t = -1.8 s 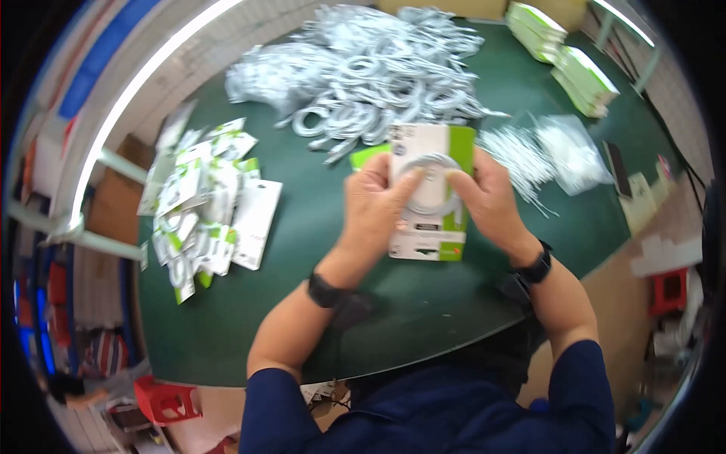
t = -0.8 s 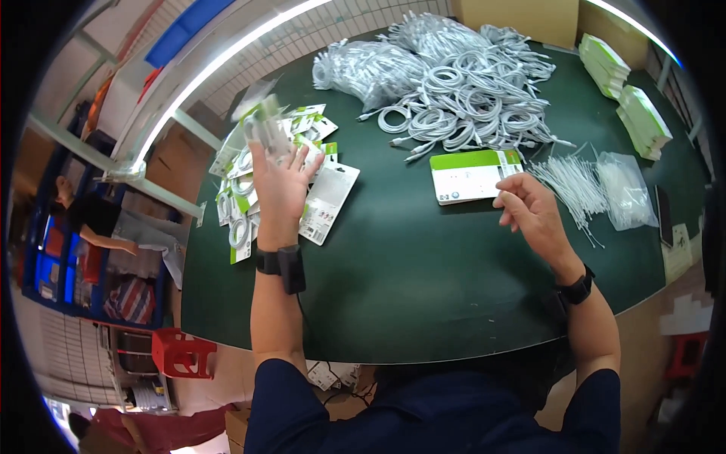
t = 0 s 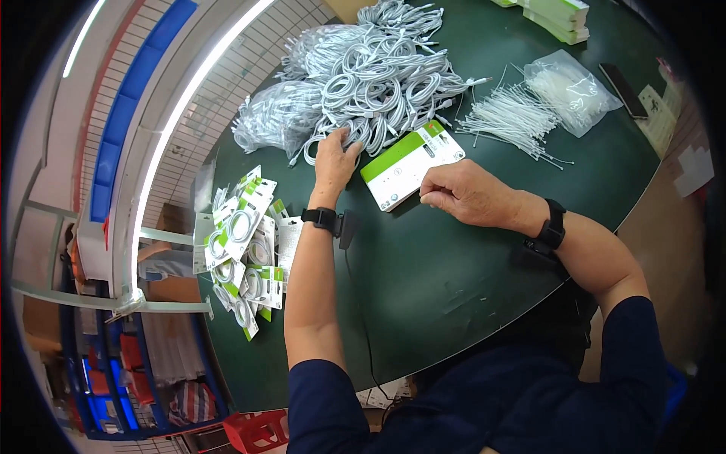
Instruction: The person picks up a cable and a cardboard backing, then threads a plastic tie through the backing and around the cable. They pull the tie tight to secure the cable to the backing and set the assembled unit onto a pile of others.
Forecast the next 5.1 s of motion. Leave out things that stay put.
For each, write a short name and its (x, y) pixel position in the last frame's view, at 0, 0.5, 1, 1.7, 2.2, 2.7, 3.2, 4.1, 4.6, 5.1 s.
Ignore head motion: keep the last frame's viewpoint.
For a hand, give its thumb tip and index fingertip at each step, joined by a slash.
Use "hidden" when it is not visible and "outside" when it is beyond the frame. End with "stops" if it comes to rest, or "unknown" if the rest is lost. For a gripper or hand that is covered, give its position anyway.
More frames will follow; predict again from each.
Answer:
coiled white USB cable: (324, 149) (314, 154) (332, 152) (402, 154) (406, 168) (410, 199) (426, 223) (427, 221) (418, 208) (415, 190)
left hand: (359, 143)/(346, 130) (301, 140)/(311, 146) (308, 159)/(327, 148) (378, 169)/(392, 155) (378, 174)/(393, 160) (368, 178)/(396, 167) (408, 199)/(421, 198) (423, 217)/(417, 207) (422, 213)/(401, 179) (456, 222)/(425, 174)
right hand: (427, 198)/(430, 193) (427, 203)/(428, 197) (430, 229)/(426, 222) (434, 147)/(423, 171) (434, 145)/(420, 160) (422, 177)/(420, 200) (429, 204)/(436, 229) (432, 223)/(450, 231) (431, 208)/(444, 219) (429, 179)/(437, 203)

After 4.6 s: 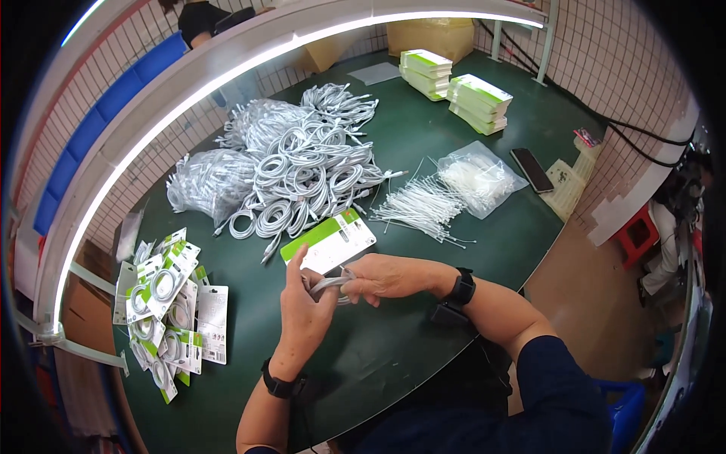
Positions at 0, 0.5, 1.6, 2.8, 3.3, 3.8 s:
coiled white USB cable: (332, 287) (331, 270) (336, 273) (347, 286) (343, 277) (338, 248)
left hand: (336, 291)/(318, 260) (367, 300)/(341, 256) (341, 289)/(340, 280) (346, 309)/(351, 302) (344, 306)/(350, 299) (337, 288)/(335, 275)
right hand: (344, 287)/(356, 297) (345, 262)/(350, 282) (345, 291)/(325, 256) (368, 308)/(360, 291) (364, 297)/(353, 285) (360, 269)/(354, 259)

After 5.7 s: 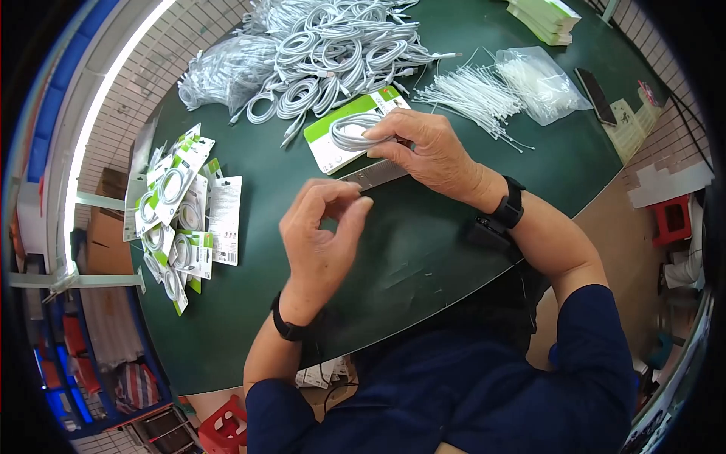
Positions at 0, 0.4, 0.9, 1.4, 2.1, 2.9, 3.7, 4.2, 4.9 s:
coiled white USB cable: (358, 132) (339, 176) (353, 133) (361, 131) (354, 142) (364, 145) (355, 138) (357, 156) (354, 149)
green-white cardboard backing: (372, 176) (340, 219) (352, 149) (354, 142) (359, 154) (364, 157) (354, 144) (353, 170) (358, 157)
left hand: (364, 196)/(354, 183) (336, 214)/(356, 207) (354, 173)/(360, 151) (360, 162)/(366, 141) (351, 146)/(354, 138) (365, 148)/(364, 144) (351, 147)/(348, 136) (354, 162)/(351, 151) (347, 155)/(342, 146)
right hand: (374, 153)/(371, 135) (366, 201)/(359, 191) (382, 161)/(376, 146) (387, 164)/(376, 149) (380, 181)/(368, 164) (380, 180)/(381, 165) (379, 173)/(368, 159) (373, 189)/(371, 173) (367, 184)/(365, 172)

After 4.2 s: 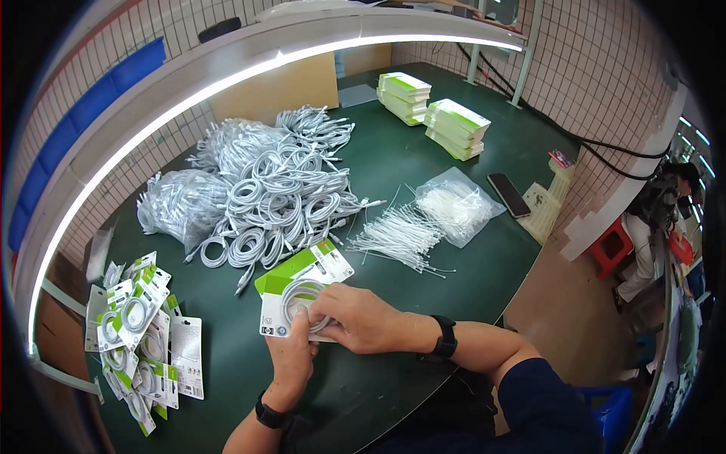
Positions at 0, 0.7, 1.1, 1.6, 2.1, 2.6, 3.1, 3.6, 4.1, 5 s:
coiled white USB cable: (306, 304) (303, 297) (300, 294) (300, 293) (300, 291) (289, 290) (288, 289) (288, 290) (290, 290) (283, 291)
green-white cardboard backing: (304, 317) (306, 304) (304, 299) (305, 297) (306, 295) (302, 293) stops
left hand: (304, 309)/(300, 299) (297, 302)/(292, 293) (297, 301)/(288, 289) (293, 301)/(287, 293) (296, 295)/(285, 282) (287, 293)/(276, 280) stops
right hand: (323, 332)/(320, 320) (317, 328)/(315, 318) (313, 330)/(315, 322) (312, 328)/(315, 320) (313, 326)/(314, 317) (358, 245)/(359, 235) (382, 242)/(384, 236) (388, 234)/(387, 231) stops

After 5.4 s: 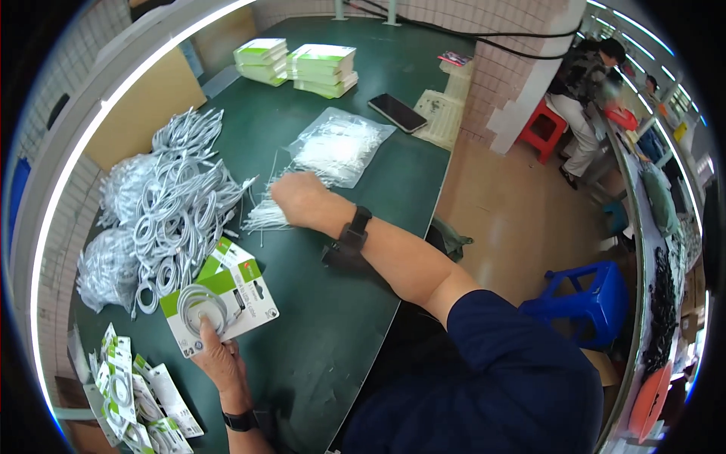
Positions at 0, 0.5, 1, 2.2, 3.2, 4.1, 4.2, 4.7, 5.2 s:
coiled white USB cable: (203, 311) (208, 303) (211, 301) (310, 329) hidden hidden hidden hidden (215, 310)
green-white cardboard backing: (220, 306) (224, 301) (226, 300) (287, 334) (324, 362) (324, 364) (325, 363) (323, 363) (212, 305)
white plastic zip tie: hidden (281, 209) hidden (258, 234) (265, 315) (277, 323) (287, 338) (287, 341) (243, 345)
left hand: (203, 309)/(197, 301) (208, 309)/(197, 300) (210, 307)/(198, 300) (280, 347)/(267, 326) (315, 370)/(312, 351) (318, 370)/(310, 351) (318, 370)/(309, 351) (313, 364)/(302, 347) (207, 319)/(196, 311)
right hand: (298, 200)/(294, 198) (287, 215)/(284, 207) (283, 210)/(284, 204) (254, 231)/(253, 233) (272, 334)/(261, 325) (280, 340)/(275, 332) (287, 343)/(282, 336) (298, 351)/(287, 344) (244, 237)/(238, 219)

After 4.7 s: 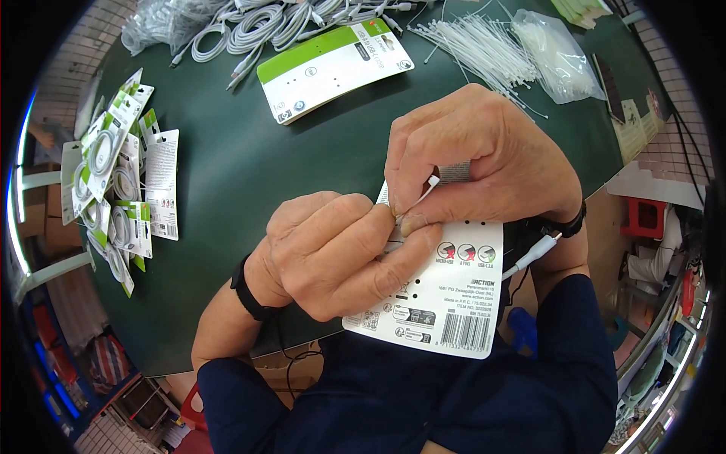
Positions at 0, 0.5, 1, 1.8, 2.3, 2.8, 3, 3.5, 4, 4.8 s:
coiled white USB cable: hidden (322, 86) outside (293, 7) (331, 10) (349, 6) outside outside outside (367, 12)
green-white cardboard backing: (431, 261) (323, 77) outside (319, 6) (335, 14) (340, 13) (332, 5) outside outside (358, 21)
white plastic zip tie: (413, 202) (330, 163) (325, 145) (317, 115) (336, 96) (338, 102) (341, 119) (345, 131) (354, 135) (383, 7)
left hand: (404, 246)/(430, 225) (297, 93)/(286, 72) (290, 7)/outside (286, 21)/outside (322, 26)/(300, 5) (321, 17)/outside (311, 16)/outside (307, 4)/outside (304, 3)/outside (349, 26)/(327, 6)
right hand: (415, 226)/(412, 207) (472, 30)/(485, 6) (375, 79)/(348, 62) (343, 101)/(331, 92) (358, 70)/(346, 62) (361, 72)/(345, 59) (358, 90)/(346, 78) (348, 107)/(343, 96) (343, 112)/(347, 107) (384, 32)/(402, 18)

